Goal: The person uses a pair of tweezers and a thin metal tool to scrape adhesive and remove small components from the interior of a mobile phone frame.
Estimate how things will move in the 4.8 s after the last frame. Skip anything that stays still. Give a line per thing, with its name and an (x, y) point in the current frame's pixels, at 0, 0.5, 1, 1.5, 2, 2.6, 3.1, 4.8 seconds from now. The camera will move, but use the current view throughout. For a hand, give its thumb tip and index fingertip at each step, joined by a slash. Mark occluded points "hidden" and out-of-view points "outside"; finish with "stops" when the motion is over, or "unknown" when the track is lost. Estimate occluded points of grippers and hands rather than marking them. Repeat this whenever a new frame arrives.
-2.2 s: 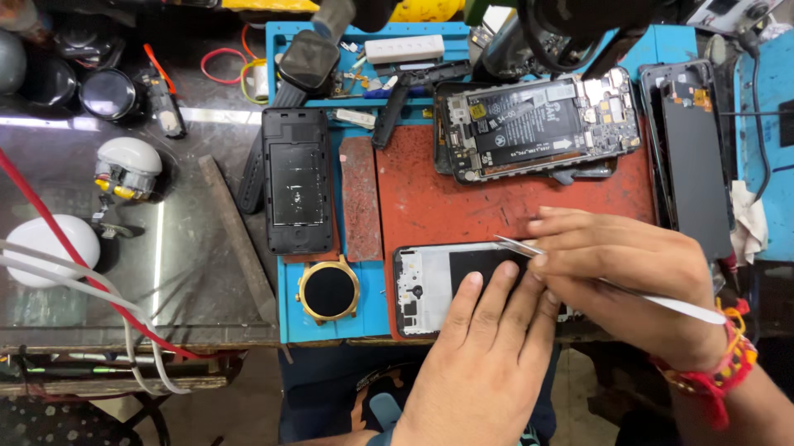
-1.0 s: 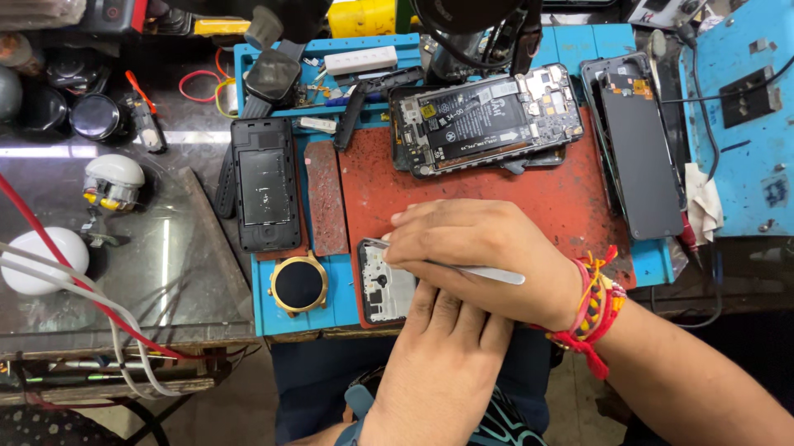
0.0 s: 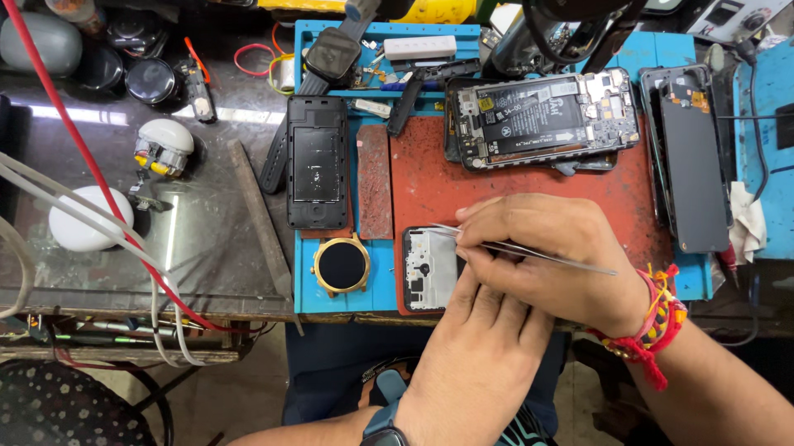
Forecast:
metal tweezers: (524, 251) (506, 258) (498, 256) (783, 121) (683, 12) outside (670, 14) hidden
left hand: (534, 337)/(536, 284) (530, 338)/(536, 288) (532, 339)/(535, 286) (535, 340)/(550, 279) (536, 338)/(551, 278) (537, 336)/(550, 276) (539, 336)/(552, 276) (548, 357)/(562, 273)
right hand: (471, 256)/(469, 237) (465, 261)/(451, 238) (461, 262)/(440, 237) (749, 63)/(728, 48) (705, 25)/(687, 44) outside/(706, 20) (692, 23)/(653, 26) unknown

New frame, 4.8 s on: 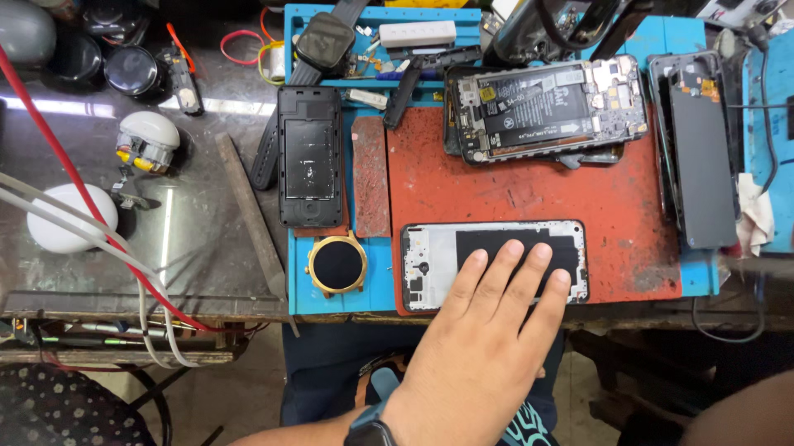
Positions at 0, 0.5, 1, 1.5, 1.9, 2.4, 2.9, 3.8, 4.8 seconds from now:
silver and black phone frame: (494, 265) (494, 265) (494, 265) (494, 265) (499, 265) (505, 265) (510, 256) (515, 254) (506, 254)
metal tweezers: hidden (711, 334) (681, 332) (678, 315) (686, 311) (681, 306) (690, 299) (675, 276) (653, 285)
left hand: (543, 360)/(559, 276) (466, 436)/(465, 388) (429, 346)/(430, 234) (428, 330)/(429, 223) (431, 328)/(429, 219) (430, 326)/(441, 232) (434, 322)/(439, 251) (435, 323)/(448, 265) (445, 325)/(440, 258)

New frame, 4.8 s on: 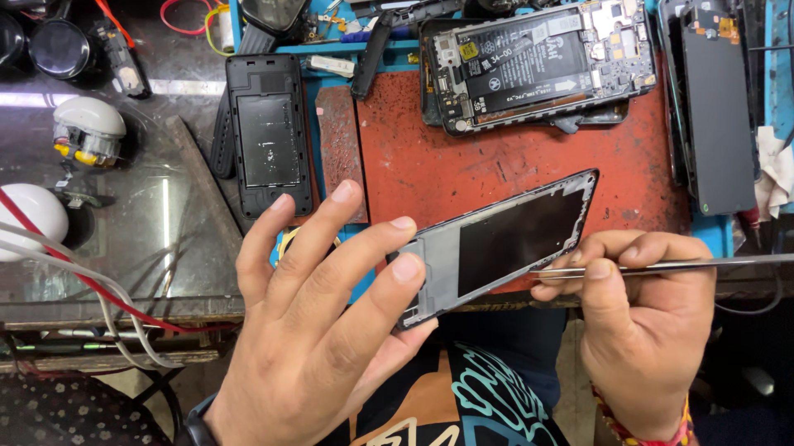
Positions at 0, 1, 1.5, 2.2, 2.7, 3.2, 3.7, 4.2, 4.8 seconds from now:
silver and black phone frame: (494, 248) (497, 249) (498, 249) (499, 255) (503, 261) (508, 268) (509, 271) (509, 269) (515, 278)
metal tweezers: (670, 266) (664, 257) (661, 270) (603, 317) (624, 315) (607, 316) (586, 320) (595, 347) (612, 382)
right hand: (598, 258)/(630, 255) (605, 251)/(628, 251) (596, 265)/(624, 265) (525, 322)/(556, 302) (548, 318)/(579, 308) (537, 330)/(561, 308) (540, 341)/(549, 319) (543, 353)/(559, 328) (537, 367)/(564, 346)

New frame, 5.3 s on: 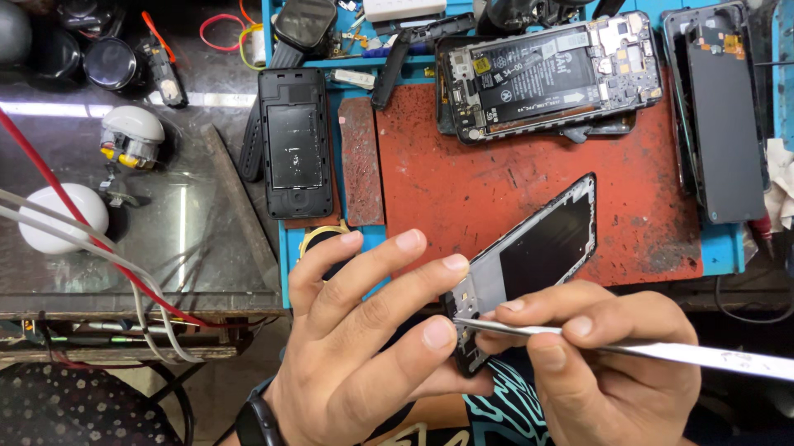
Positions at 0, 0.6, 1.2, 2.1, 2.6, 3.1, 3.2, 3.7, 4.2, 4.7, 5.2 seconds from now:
metal tweezers: (627, 348) (625, 337) (617, 307) (630, 302) (627, 304) (631, 317) (630, 325) (631, 384) (627, 374) (625, 362) (623, 344)
left hand: (487, 384)/(441, 322) (484, 383)/(436, 330) (488, 385)/(439, 327) (491, 385)/(447, 333) (490, 384)/(447, 333) (496, 384)/(445, 324) (495, 385)/(439, 315) (503, 383)/(430, 274) (502, 380)/(430, 271) (495, 377)/(429, 266) (493, 378)/(420, 282)
right hand: (546, 336)/(578, 328) (545, 331)/(576, 309) (556, 317)/(574, 303) (572, 311)/(591, 293) (562, 314)/(585, 300) (565, 326)/(590, 304) (562, 330)/(595, 303) (531, 366)/(595, 337) (524, 356)/(592, 328) (523, 348)/(584, 324) (518, 342)/(576, 323)

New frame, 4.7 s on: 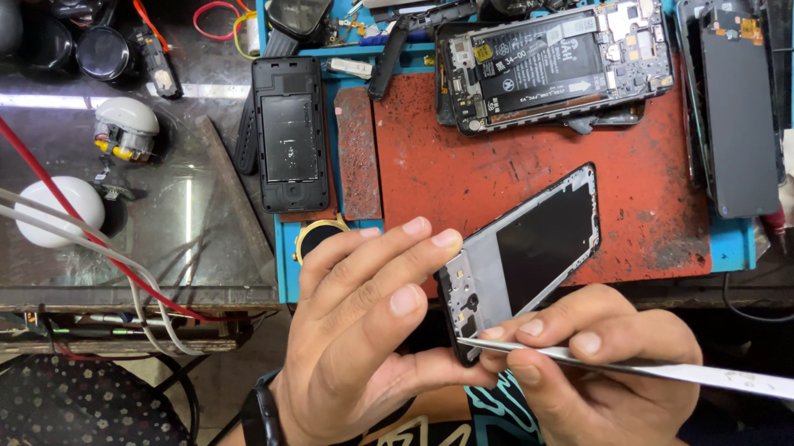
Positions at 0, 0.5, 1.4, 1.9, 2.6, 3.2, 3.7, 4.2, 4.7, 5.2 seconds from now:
silver and black phone frame: (519, 260) (518, 262) (505, 278) (471, 414) (482, 432) (482, 431) (484, 435) (490, 434) (492, 434) (499, 431)
metal tweezers: (630, 365) (629, 347) (653, 186) (740, 276) (658, 404) (654, 413) (607, 419) (644, 416) (614, 421) (674, 396)
left hand: (494, 379)/(422, 266) (491, 381)/(412, 283) (475, 390)/(351, 184) (378, 336)/(464, 250) (425, 366)/(502, 355) (428, 368)/(500, 349) (423, 385)/(502, 369) (432, 379)/(514, 368) (432, 384)/(512, 373) (438, 382)/(527, 370)
right hand: (524, 349)/(588, 325) (518, 343)/(580, 324) (600, 214)/(604, 170) (777, 280)/(699, 308) (564, 380)/(609, 358) (545, 376)/(575, 369) (530, 392)/(569, 385) (547, 376)/(583, 382) (538, 391)/(573, 388) (623, 388)/(642, 372)

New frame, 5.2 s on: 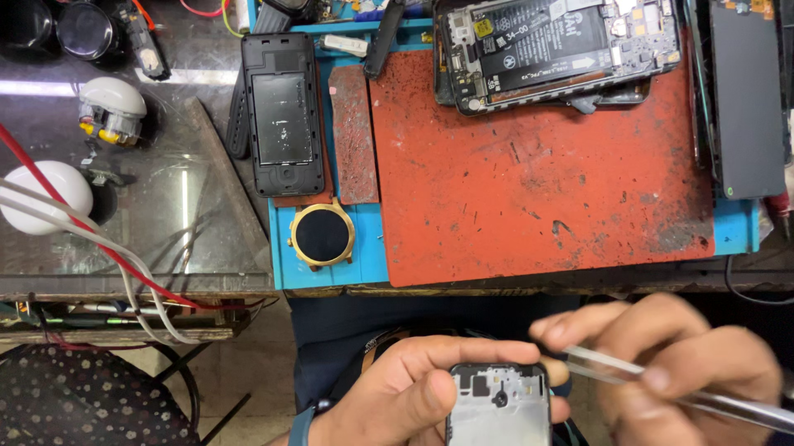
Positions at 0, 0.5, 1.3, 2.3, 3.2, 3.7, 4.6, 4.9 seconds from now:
silver and black phone frame: (499, 425) (522, 427) (531, 431) (529, 427) stops
metal tweezers: (682, 391) (662, 391) (671, 376) (709, 410) (675, 414) (651, 416) (590, 402) (574, 397)
left hand: (436, 376)/(528, 362) (487, 385)/(522, 300) (493, 392)/(524, 304) (483, 374)/(537, 313) (482, 378)/(554, 365) (479, 378)/(557, 366) (479, 377)/(554, 368) (483, 376)/(547, 368)
right hand: (629, 382)/(648, 365) (540, 387)/(520, 369) (552, 390)/(527, 386) (622, 374)/(596, 352) (597, 389)/(642, 380) (593, 396)/(642, 386) (581, 424)/(604, 395) (582, 430)/(594, 401)

